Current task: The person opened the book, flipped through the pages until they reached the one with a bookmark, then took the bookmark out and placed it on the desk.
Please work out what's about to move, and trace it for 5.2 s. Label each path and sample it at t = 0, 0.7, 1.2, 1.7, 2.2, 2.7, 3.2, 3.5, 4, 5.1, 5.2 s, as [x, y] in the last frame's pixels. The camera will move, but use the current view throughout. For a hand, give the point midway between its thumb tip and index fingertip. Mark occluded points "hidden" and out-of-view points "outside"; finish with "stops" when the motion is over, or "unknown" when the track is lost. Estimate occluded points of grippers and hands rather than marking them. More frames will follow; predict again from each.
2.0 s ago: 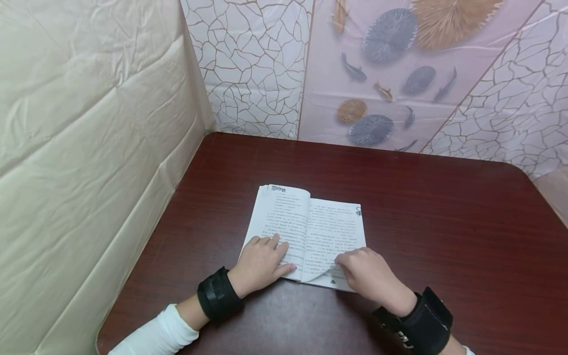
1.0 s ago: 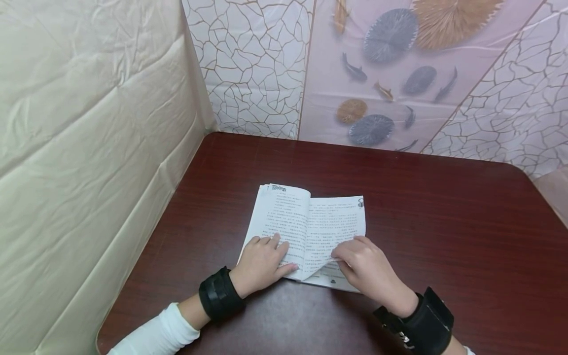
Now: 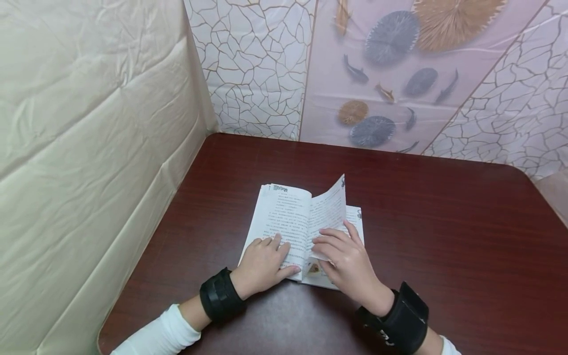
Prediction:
left hand: [299, 256] [303, 258] [291, 250] [276, 251] [273, 253] [272, 234] [281, 243] [284, 250] [288, 251] stops
right hand: [321, 251] [302, 252] [285, 263] [294, 270] stops

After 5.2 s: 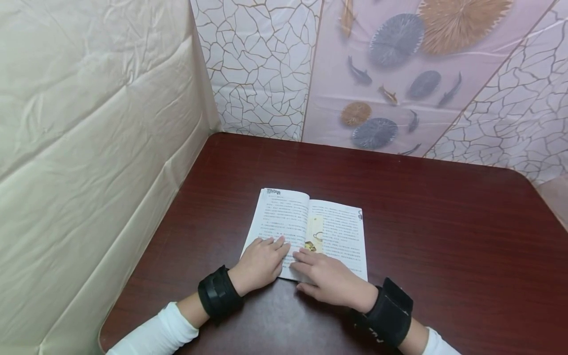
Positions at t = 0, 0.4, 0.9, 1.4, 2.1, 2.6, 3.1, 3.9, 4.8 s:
cream illustrated bookmark: [315, 240] [315, 240] [315, 240] [313, 246] [311, 243] [310, 244] [310, 243] [338, 232] [381, 237]
right hand: [300, 274] [312, 256] [322, 249] [322, 237] [327, 223] [320, 230] [321, 234] [351, 224] [391, 229]

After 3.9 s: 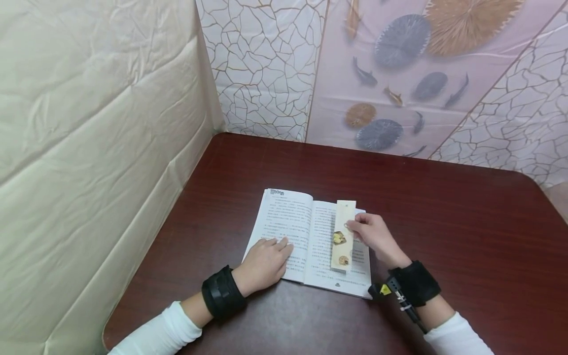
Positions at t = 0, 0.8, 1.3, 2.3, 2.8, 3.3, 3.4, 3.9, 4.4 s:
cream illustrated bookmark: [343, 236] [387, 241] [387, 245] [388, 247] [385, 241] stops
right hand: [355, 226] [396, 232] [397, 238] [397, 242] [397, 232] [357, 238] [349, 242] [329, 268] unknown

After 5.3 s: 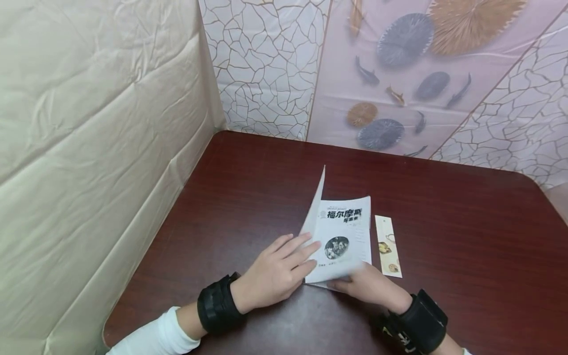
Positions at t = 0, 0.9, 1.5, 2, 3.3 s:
left hand: [316, 264] [336, 267] [331, 272] [331, 272] [323, 154]
right hand: [330, 271] [364, 265] [363, 255] [357, 264] unknown

